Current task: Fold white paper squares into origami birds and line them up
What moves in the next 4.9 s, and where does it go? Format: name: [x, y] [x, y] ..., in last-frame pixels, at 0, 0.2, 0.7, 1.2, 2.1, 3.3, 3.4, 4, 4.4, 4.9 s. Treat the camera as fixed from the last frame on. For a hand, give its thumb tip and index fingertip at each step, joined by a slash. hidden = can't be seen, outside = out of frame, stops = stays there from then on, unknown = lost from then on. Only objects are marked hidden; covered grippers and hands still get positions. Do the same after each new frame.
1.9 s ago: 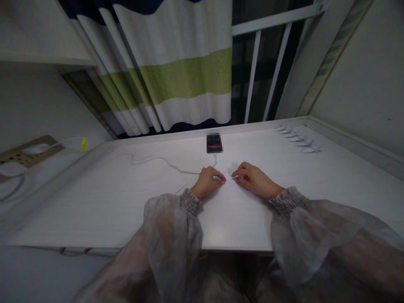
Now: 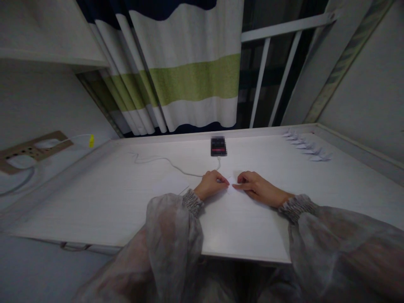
left hand: [227, 186]/[228, 185] [232, 187]/[228, 185] [227, 189]/[228, 185] [226, 188]/[228, 183] [233, 193]/[238, 187] [232, 195]/[236, 188] stops
right hand: [242, 189]/[232, 190] [242, 189]/[232, 191] [240, 189]/[231, 190] [245, 190]/[239, 193] [245, 195]/[238, 187] [238, 187]/[239, 191] [237, 186]/[239, 191] [234, 184]/[236, 189] stops

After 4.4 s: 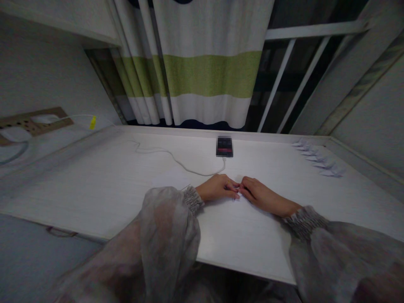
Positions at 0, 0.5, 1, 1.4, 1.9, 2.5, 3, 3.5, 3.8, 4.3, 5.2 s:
left hand: [240, 198]/[239, 196] [239, 200]/[240, 193] [239, 200]/[244, 188] [239, 202]/[241, 168] [239, 200]/[238, 172] [241, 201]/[237, 174] [241, 201]/[238, 176] [242, 201]/[238, 177] [242, 200]/[239, 177] [240, 197]/[243, 184] [242, 201]/[241, 184]

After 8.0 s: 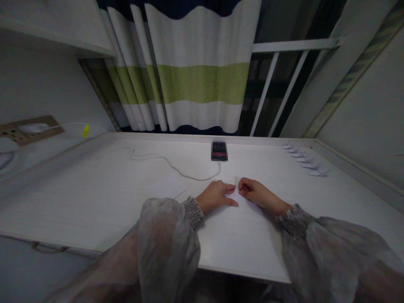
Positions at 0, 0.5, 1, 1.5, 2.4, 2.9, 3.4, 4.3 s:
folded white paper: [235, 191] [235, 192] [232, 190] [232, 192] [232, 197] [233, 200] stops
right hand: [241, 192]/[240, 192] [233, 191]/[239, 192] [235, 194]/[236, 189] [235, 191]/[235, 189] [236, 192]/[234, 194] [240, 195]/[234, 198] [243, 197]/[236, 201] [243, 205]/[241, 207]

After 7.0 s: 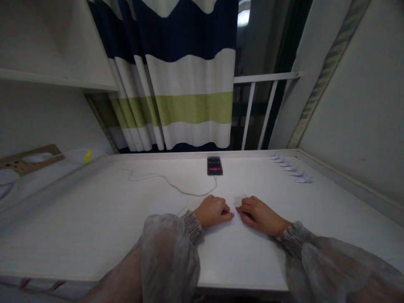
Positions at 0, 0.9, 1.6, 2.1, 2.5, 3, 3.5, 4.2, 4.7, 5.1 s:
folded white paper: [234, 214] [228, 198] [233, 201] [238, 201] [238, 201] [231, 189] stops
left hand: [231, 215]/[225, 217] [232, 206]/[229, 198] [233, 202]/[230, 200] [235, 191]/[232, 194] [238, 197]/[234, 198] [236, 195]/[230, 190] [233, 193]/[229, 185] [228, 185]/[227, 188] stops
right hand: [240, 214]/[236, 214] [230, 197]/[229, 201] [233, 192]/[235, 193] [237, 192]/[240, 191] [236, 192]/[238, 192] [240, 185]/[240, 181] [235, 190]/[236, 192] [237, 190]/[241, 182] [236, 190]/[240, 186] [237, 190]/[240, 187]

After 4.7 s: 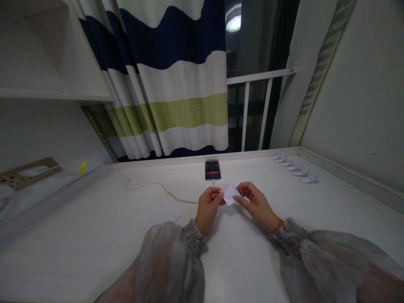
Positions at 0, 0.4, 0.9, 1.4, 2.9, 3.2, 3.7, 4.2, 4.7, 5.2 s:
left hand: [226, 192]/[221, 193] [226, 193]/[221, 193] [226, 194]/[222, 193] [225, 195]/[222, 192] [229, 199]/[223, 190] [229, 199]/[226, 190] [233, 203]/[229, 192] [233, 204]/[234, 194] [228, 197]/[226, 189] [226, 196]/[221, 186]
right hand: [234, 196]/[237, 191] [234, 196]/[237, 192] [235, 196]/[236, 191] [235, 199]/[233, 196] [235, 205]/[228, 202] [239, 204]/[230, 202] [237, 207]/[232, 209] [235, 208]/[233, 211] [232, 209]/[230, 204] [230, 200]/[229, 201]

